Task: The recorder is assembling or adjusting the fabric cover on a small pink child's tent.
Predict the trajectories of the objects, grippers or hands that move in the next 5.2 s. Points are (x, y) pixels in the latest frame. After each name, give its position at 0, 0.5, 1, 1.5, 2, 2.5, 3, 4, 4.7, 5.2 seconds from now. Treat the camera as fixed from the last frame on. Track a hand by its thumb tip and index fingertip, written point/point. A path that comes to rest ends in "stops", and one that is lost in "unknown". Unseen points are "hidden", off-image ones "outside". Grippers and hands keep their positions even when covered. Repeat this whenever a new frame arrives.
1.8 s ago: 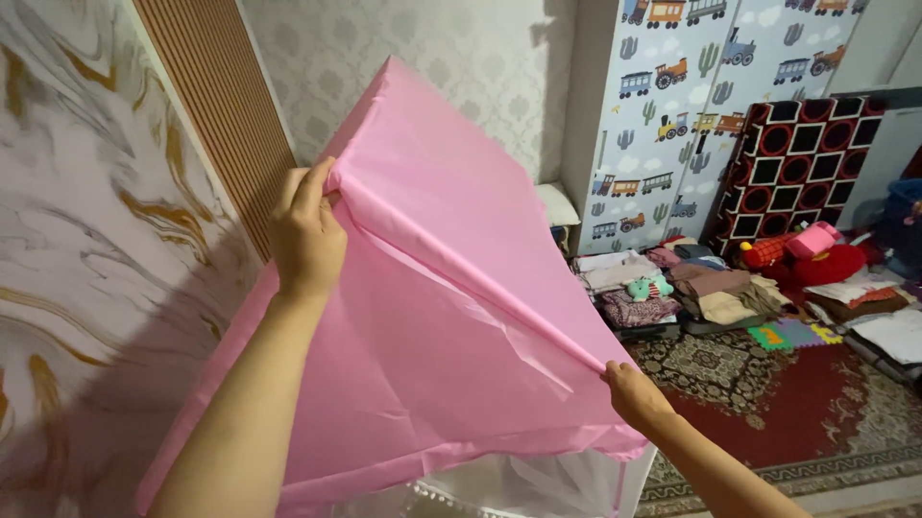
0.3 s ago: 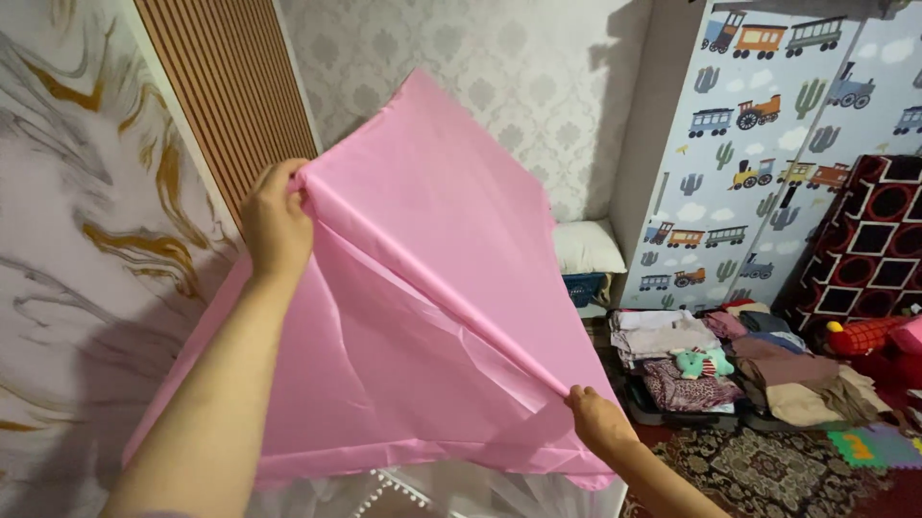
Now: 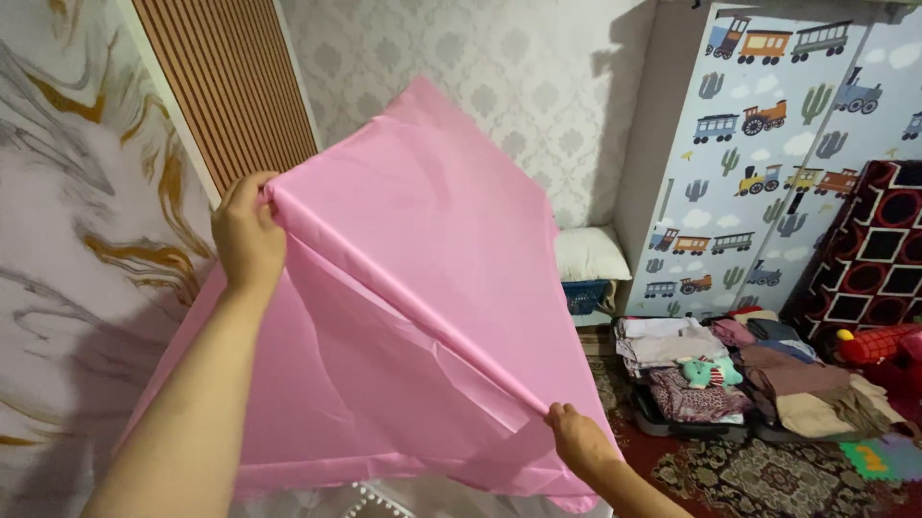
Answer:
pink fabric play tent: (392, 325) (367, 319) (362, 326) (360, 358) (347, 388) (334, 426) (346, 451) (414, 409) (424, 401) (412, 384)
left hand: (264, 205)/(272, 179) (236, 194)/(243, 167) (221, 211)/(229, 183) (210, 236)/(218, 205) (199, 264)/(203, 232) (169, 310)/(170, 272) (169, 337)/(169, 294) (268, 313)/(272, 273) (309, 299)/(314, 263) (274, 265)/(281, 228)
right hand: (556, 425)/(558, 422) (518, 416)/(522, 413) (522, 423)/(525, 420) (544, 439)/(550, 436) (562, 449)/(570, 449) (576, 483)/(583, 480) (593, 499)/(602, 495) (603, 445)/(608, 442) (610, 425)/(613, 423) (600, 427)/(605, 425)

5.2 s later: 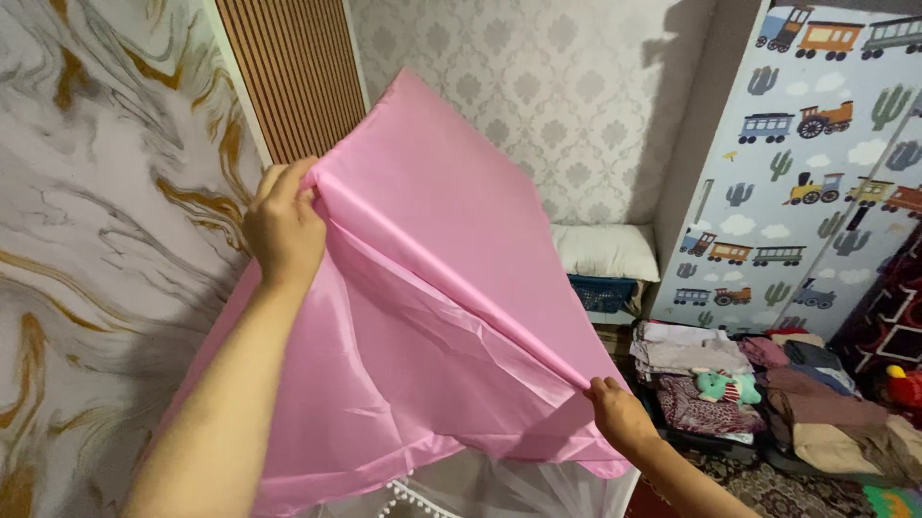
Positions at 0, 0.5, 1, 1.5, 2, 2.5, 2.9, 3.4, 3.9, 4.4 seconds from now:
pink fabric play tent: (412, 314) (374, 291) (275, 321) (247, 356) (289, 365) (326, 360) (374, 358) (433, 347) (448, 336) (520, 322)
left hand: (305, 193)/(312, 162) (244, 146)/(246, 116) (116, 157)/(118, 127) (50, 197)/(53, 164) (128, 195)/(133, 164) (177, 172)/(178, 137) (248, 154)/(256, 121) (341, 170)/(352, 128) (373, 158)/(386, 118) (430, 136)/(444, 108)
right hand: (589, 392)/(595, 393) (556, 391)/(564, 394) (478, 445)/(490, 449) (449, 502)/(459, 498) (561, 494)/(577, 481) (618, 458)/(623, 447) (664, 422)/(663, 421) (674, 383)/(677, 385) (674, 379)/(671, 377) (678, 341)/(683, 342)

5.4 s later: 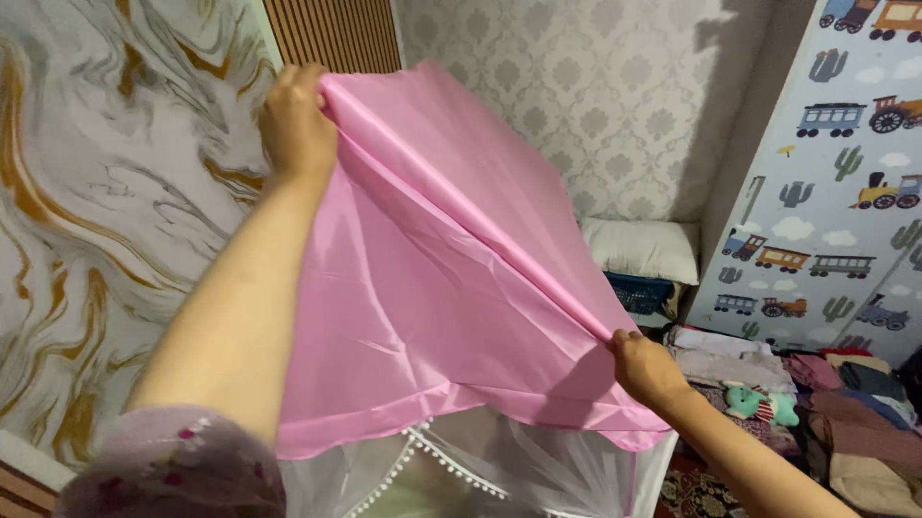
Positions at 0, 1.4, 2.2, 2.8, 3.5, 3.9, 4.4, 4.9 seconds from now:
pink fabric play tent: (449, 291) (348, 236) (370, 209) (373, 204) (394, 188) (406, 170) (410, 168) (417, 171)
left hand: (312, 96)/(324, 73) (237, 106)/(241, 89) (293, 94)/(296, 81) (321, 101)/(325, 89) (347, 88)/(350, 74) (351, 80)/(354, 69) (361, 78)/(366, 68) (360, 78)/(367, 65)
right hand: (613, 344)/(620, 345) (468, 335)/(476, 335) (486, 294)/(490, 292) (498, 284)/(503, 286) (508, 264)/(511, 265) (512, 255)/(516, 256) (516, 247)/(519, 248) (521, 250)/(525, 252)

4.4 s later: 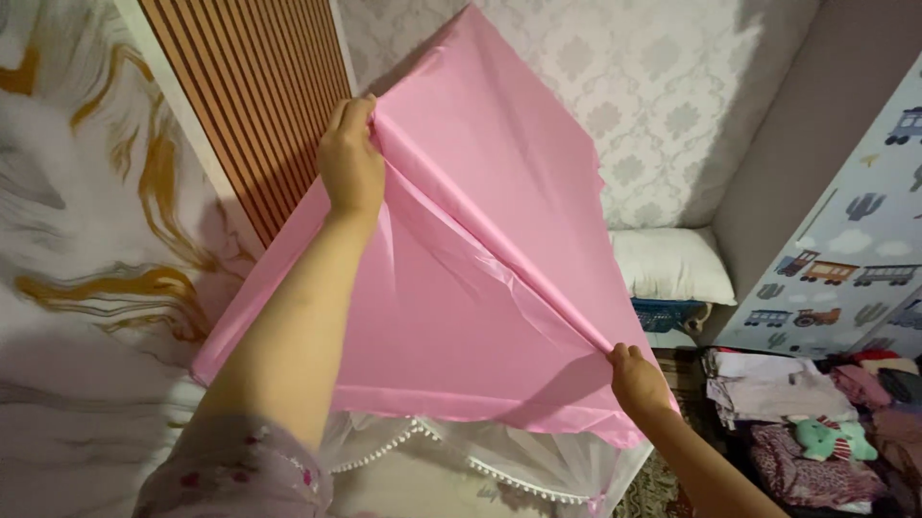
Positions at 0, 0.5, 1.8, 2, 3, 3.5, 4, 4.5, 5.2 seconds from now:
pink fabric play tent: (454, 268) (468, 275) (398, 301) (404, 298) (396, 267) (401, 285) (378, 288) (371, 287) (313, 275)
left hand: (363, 121)/(374, 103) (365, 125)/(382, 99) (234, 303)/(235, 272) (230, 305)/(237, 293) (208, 288)/(210, 288) (217, 311)/(221, 313) (211, 315)/(201, 282) (195, 332)/(190, 286) (215, 268)/(211, 236)
right hand: (614, 360)/(617, 358) (620, 361)/(624, 361) (585, 362)/(595, 344) (596, 373)/(601, 356) (580, 377)/(575, 377) (597, 373)/(594, 373) (572, 359)/(566, 320) (532, 339)/(529, 316) (445, 304)/(454, 264)

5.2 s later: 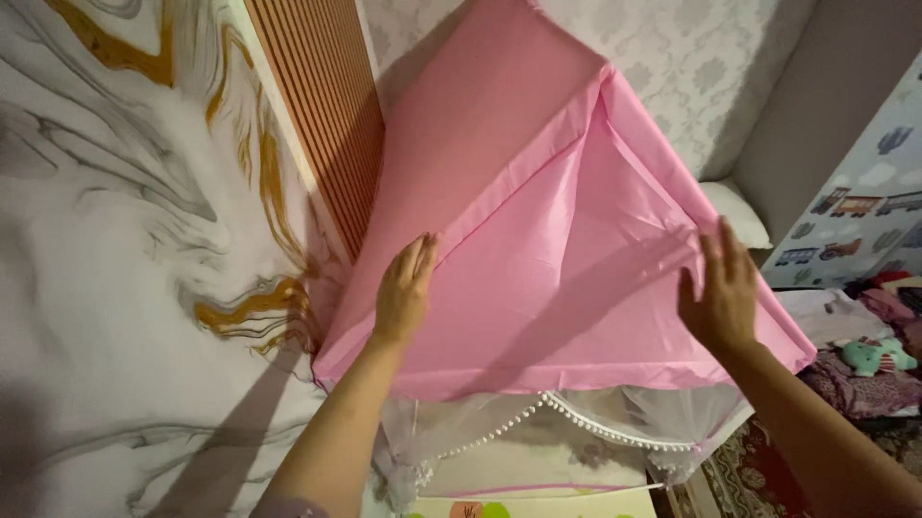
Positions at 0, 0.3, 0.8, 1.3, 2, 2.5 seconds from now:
pink fabric play tent: (545, 259) (535, 260) (540, 256) (544, 253) (550, 251) (592, 255)
left hand: (426, 267)/(433, 233) (426, 254)/(435, 217) (411, 262)/(425, 228) (414, 256)/(425, 223) (429, 264)/(424, 217) (599, 262)/(610, 214)
right hand: (684, 269)/(710, 227) (646, 219)/(670, 168) (670, 185)/(677, 163) (682, 170)/(685, 157) (672, 177)/(673, 161) (759, 265)/(765, 225)

